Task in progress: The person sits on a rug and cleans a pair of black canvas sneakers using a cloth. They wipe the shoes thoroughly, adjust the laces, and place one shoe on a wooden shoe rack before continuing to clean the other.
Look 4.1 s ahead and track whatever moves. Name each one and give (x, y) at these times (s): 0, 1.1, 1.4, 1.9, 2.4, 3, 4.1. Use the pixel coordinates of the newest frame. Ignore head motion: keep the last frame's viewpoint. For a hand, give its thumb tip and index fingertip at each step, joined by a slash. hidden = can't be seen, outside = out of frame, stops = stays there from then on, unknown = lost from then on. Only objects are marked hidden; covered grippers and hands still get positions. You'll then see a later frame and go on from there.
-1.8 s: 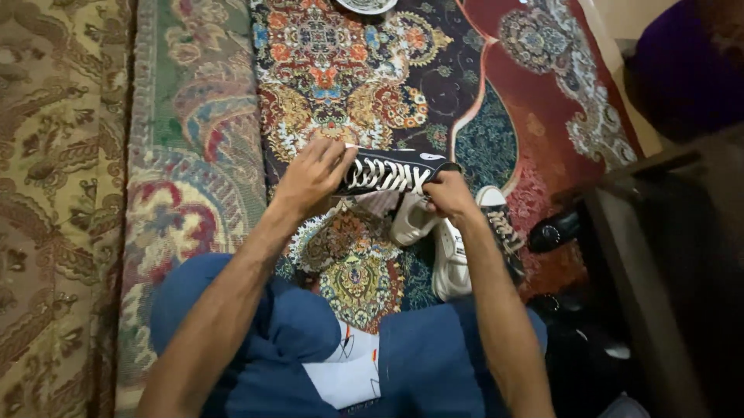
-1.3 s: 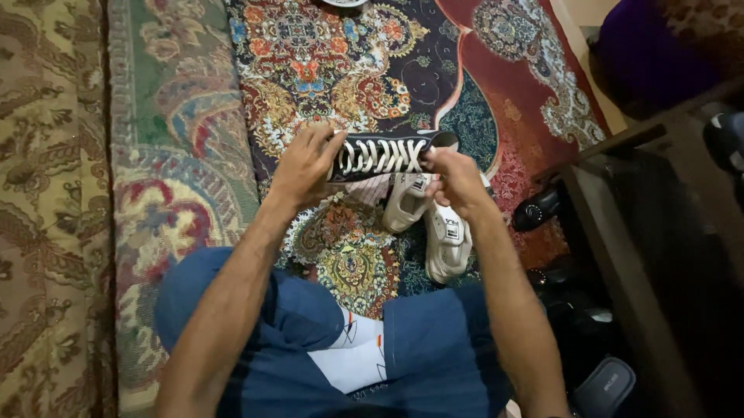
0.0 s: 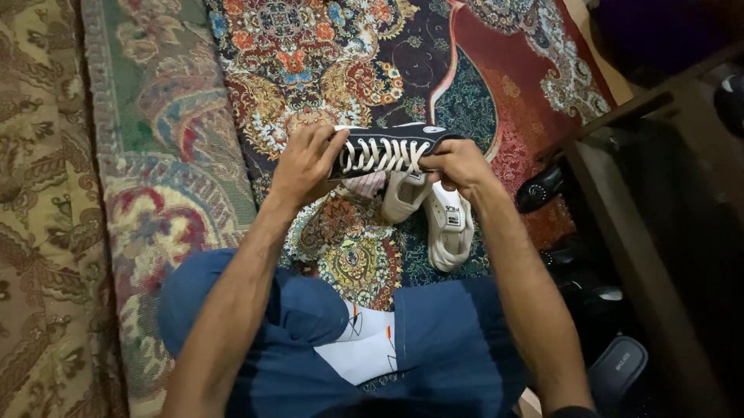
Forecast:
black canvas sneaker with white laces: (381, 154) (338, 202) (334, 219) (324, 231) stops
left hand: (334, 150)/(350, 133) (364, 195)/(360, 179) (354, 207)/(346, 185) (344, 207)/(356, 193) (353, 216)/(346, 211) (345, 200)/(344, 198) (351, 228)/(359, 199)
right hand: (421, 160)/(428, 157) (372, 178)/(373, 181) (358, 191)/(359, 195) (349, 209)/(354, 213) (359, 219)/(357, 214) (361, 226)/(358, 221) (356, 212)/(351, 212)

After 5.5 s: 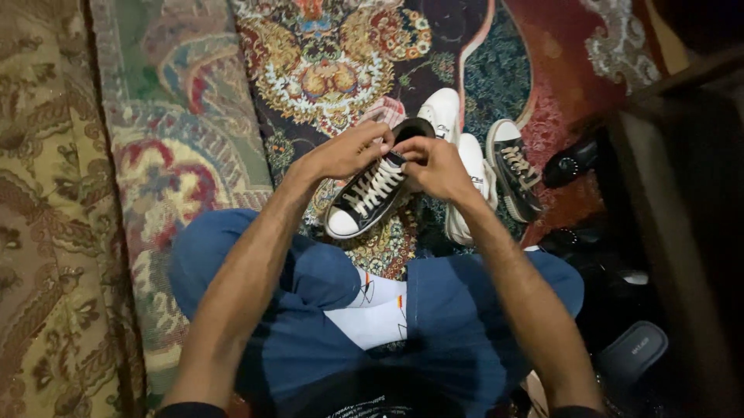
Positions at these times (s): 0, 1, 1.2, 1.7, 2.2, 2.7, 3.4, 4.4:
black canvas sneaker with white laces: (377, 186) (466, 143) (513, 152) (700, 182) outside outside outside outside
left hand: (390, 147)/(390, 145) (496, 91)/(495, 80) (559, 108)/(564, 96) outside outside outside outside outside
right hand: (403, 168)/(392, 150) (479, 152)/(545, 105) (525, 172)/(580, 141) (730, 201)/outside outside outside outside outside

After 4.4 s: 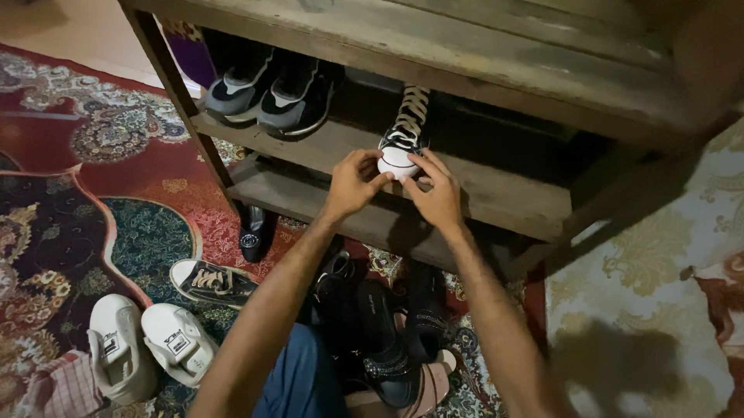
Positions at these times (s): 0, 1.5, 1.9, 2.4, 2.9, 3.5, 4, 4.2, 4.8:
black canvas sneaker with white laces: (406, 130) (398, 149) stops
left hand: (396, 176)/(384, 156) (289, 199)/(278, 172) (132, 268)/(112, 241) (52, 362)/(40, 345) (141, 369)/(137, 351) (234, 336)/(233, 322) (308, 289)/(309, 276) (328, 276)/(328, 271) (318, 281)/(321, 275)
right hand: (402, 178)/(409, 154) (300, 193)/(302, 164) (204, 255)/(196, 226) (155, 341)/(141, 315) (227, 323)/(220, 296) (322, 309)/(322, 287) (338, 267)/(339, 258) stops

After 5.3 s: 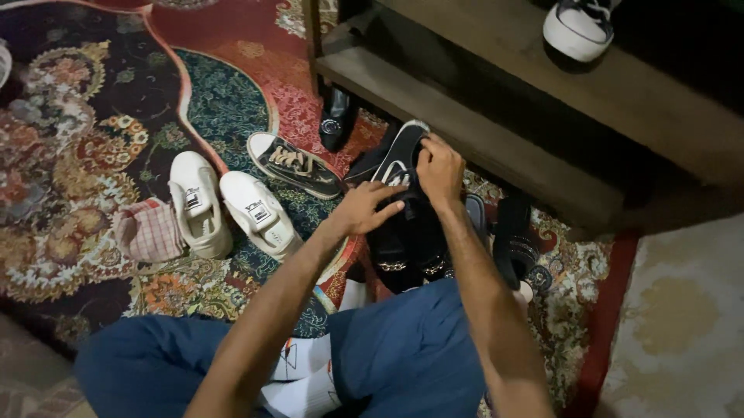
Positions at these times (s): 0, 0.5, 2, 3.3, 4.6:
black canvas sneaker with white laces: (398, 168) (391, 149) (205, 257) (204, 268) (212, 270)
left hand: (403, 206)/(406, 188) (361, 191)/(358, 186) (115, 267)/(101, 270) (101, 268)/(100, 277) (99, 277)/(91, 286)
right hand: (427, 146)/(420, 138) (402, 119)/(395, 111) (106, 228)/(90, 234) (135, 245)/(132, 249) (138, 260)/(130, 251)

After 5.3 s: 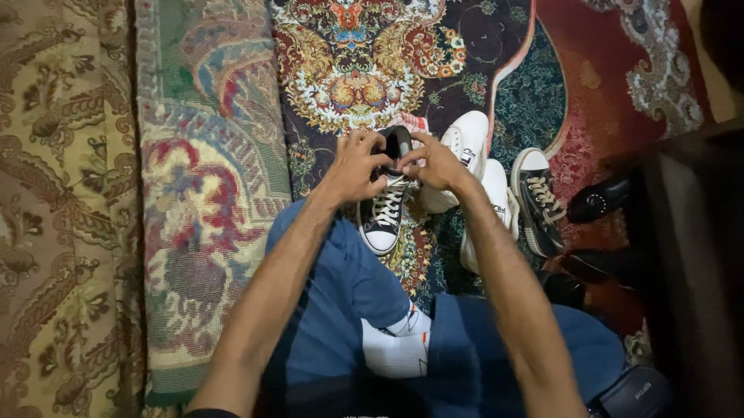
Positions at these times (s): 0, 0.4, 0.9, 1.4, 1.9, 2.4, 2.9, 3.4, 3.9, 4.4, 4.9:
left hand: (383, 180)/(387, 169) (382, 177)/(378, 168) (379, 170)/(377, 167) (393, 182)/(382, 170) (385, 182)/(381, 170) (382, 185)/(382, 170) (381, 184)/(381, 168) (386, 176)/(385, 164) (386, 171)/(384, 166) (384, 168)/(380, 166) (392, 164)/(387, 167)
right hand: (401, 172)/(396, 165) (391, 192)/(389, 181) (384, 177)/(389, 174) (411, 138)/(404, 126) (399, 148)/(397, 141) (394, 182)/(407, 175) (399, 176)/(393, 160) (404, 170)/(401, 169) stops

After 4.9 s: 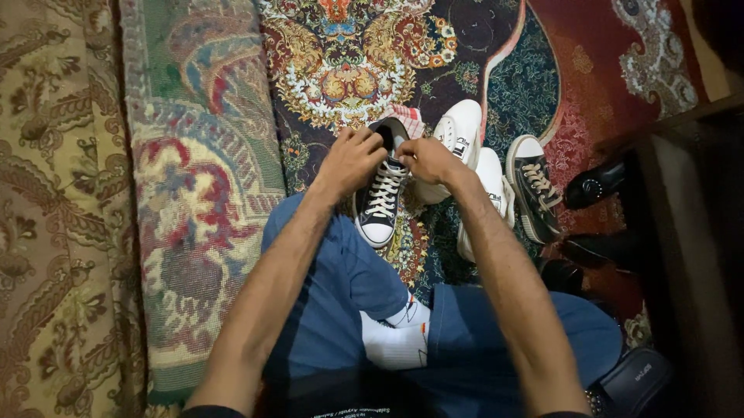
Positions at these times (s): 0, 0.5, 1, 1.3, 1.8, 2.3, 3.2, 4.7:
left hand: (384, 156)/(379, 158) (375, 159)/(370, 156) (379, 156)/(372, 154) (381, 153)/(385, 143) (383, 176)/(387, 160) (384, 176)/(382, 165) (378, 179)/(382, 164) (391, 151)/(389, 153)
right hand: (398, 159)/(395, 160) (397, 158)/(397, 161) (394, 161)/(392, 162) (394, 162)/(392, 165) (409, 150)/(398, 153) (391, 156)/(391, 160) (401, 151)/(398, 138) (397, 171)/(400, 169)

